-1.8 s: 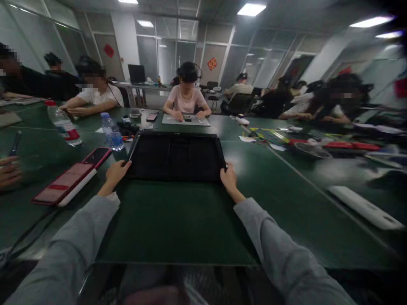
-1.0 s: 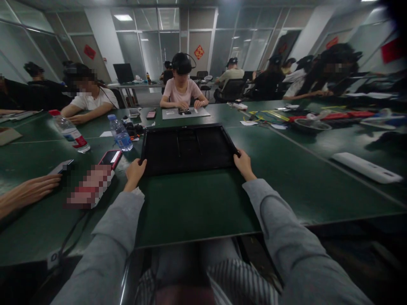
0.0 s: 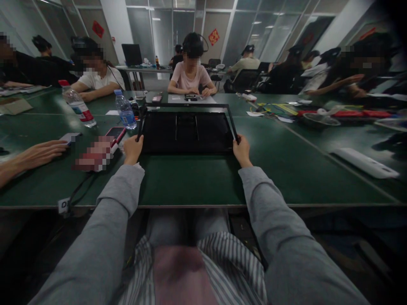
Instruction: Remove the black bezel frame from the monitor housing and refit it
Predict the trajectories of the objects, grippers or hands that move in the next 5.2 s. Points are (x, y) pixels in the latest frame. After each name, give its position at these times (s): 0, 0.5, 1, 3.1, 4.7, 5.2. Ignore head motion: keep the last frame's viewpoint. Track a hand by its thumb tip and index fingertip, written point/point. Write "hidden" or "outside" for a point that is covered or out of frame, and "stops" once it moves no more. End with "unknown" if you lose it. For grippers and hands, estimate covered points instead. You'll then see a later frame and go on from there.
black rectangular bezel frame: (187, 126) (183, 131) (183, 131) (184, 131) hidden (301, 139)
black monitor housing: (187, 132) (187, 132) (187, 132) (184, 132) hidden (299, 141)
left hand: (154, 137)/(152, 139) (152, 139)/(148, 137) (152, 140)/(149, 138) (142, 134)/(147, 137) (145, 145)/(147, 144) (146, 145)/(148, 145)

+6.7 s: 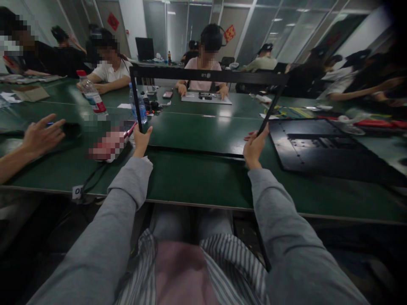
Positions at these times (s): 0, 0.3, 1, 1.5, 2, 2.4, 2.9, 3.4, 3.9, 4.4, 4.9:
black rectangular bezel frame: (202, 114) (197, 120) (195, 133) stops
right hand: (269, 132)/(277, 121) (257, 139)/(258, 136) (253, 146)/(254, 144) (253, 147)/(252, 144) (258, 146)/(255, 140) (257, 146)/(255, 141) (256, 146)/(253, 141) stops

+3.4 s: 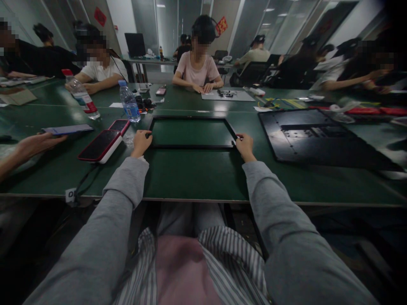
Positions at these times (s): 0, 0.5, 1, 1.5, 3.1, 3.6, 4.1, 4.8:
black rectangular bezel frame: (191, 132) (191, 132) (191, 133) (191, 132) (191, 133) (195, 104) (191, 124) (192, 133)
left hand: (163, 137)/(163, 133) (163, 137)/(163, 134) (162, 137)/(164, 134) (163, 137)/(163, 134) (162, 138)/(166, 134) (156, 125)/(161, 118) (159, 133)/(165, 130) (167, 135)/(167, 131)
right hand: (251, 141)/(247, 136) (250, 140)/(246, 136) (251, 140)/(246, 136) (250, 140)/(246, 137) (250, 142)/(246, 136) (259, 130)/(268, 117) (253, 137)/(253, 129) (251, 140)/(250, 134)

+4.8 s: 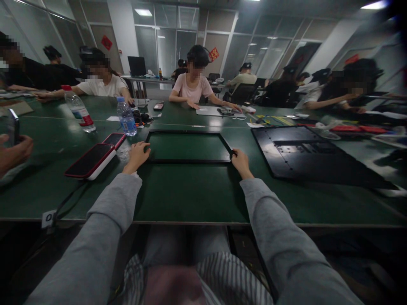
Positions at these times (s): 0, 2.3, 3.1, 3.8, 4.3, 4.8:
black rectangular bezel frame: (188, 147) (194, 116) (192, 130) (189, 138) stops
black monitor housing: (300, 153) hidden (188, 143) stops
left hand: (161, 150)/(163, 145) (169, 145)/(163, 144) (173, 155)/(167, 151) (164, 147)/(159, 140) (155, 147)/(154, 145) (155, 146)/(152, 146)

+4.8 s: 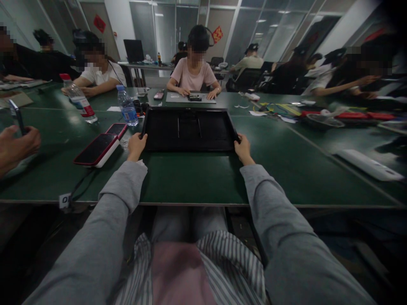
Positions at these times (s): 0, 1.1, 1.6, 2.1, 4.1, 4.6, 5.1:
left hand: (158, 135)/(154, 135) (158, 135)/(154, 135) (157, 135)/(154, 135) (157, 136)/(153, 135) (218, 213)/(217, 213) unknown

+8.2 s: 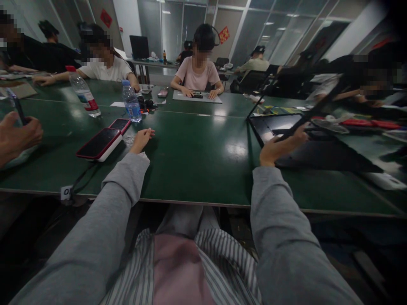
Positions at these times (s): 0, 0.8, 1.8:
black rectangular bezel frame: (299, 102) (197, 107) (192, 134)
left hand: (163, 128)/(166, 133) (153, 121)/(151, 118) (163, 137)/(160, 136)
right hand: (290, 143)/(311, 128) (260, 133)/(270, 121) (249, 144)/(250, 138)

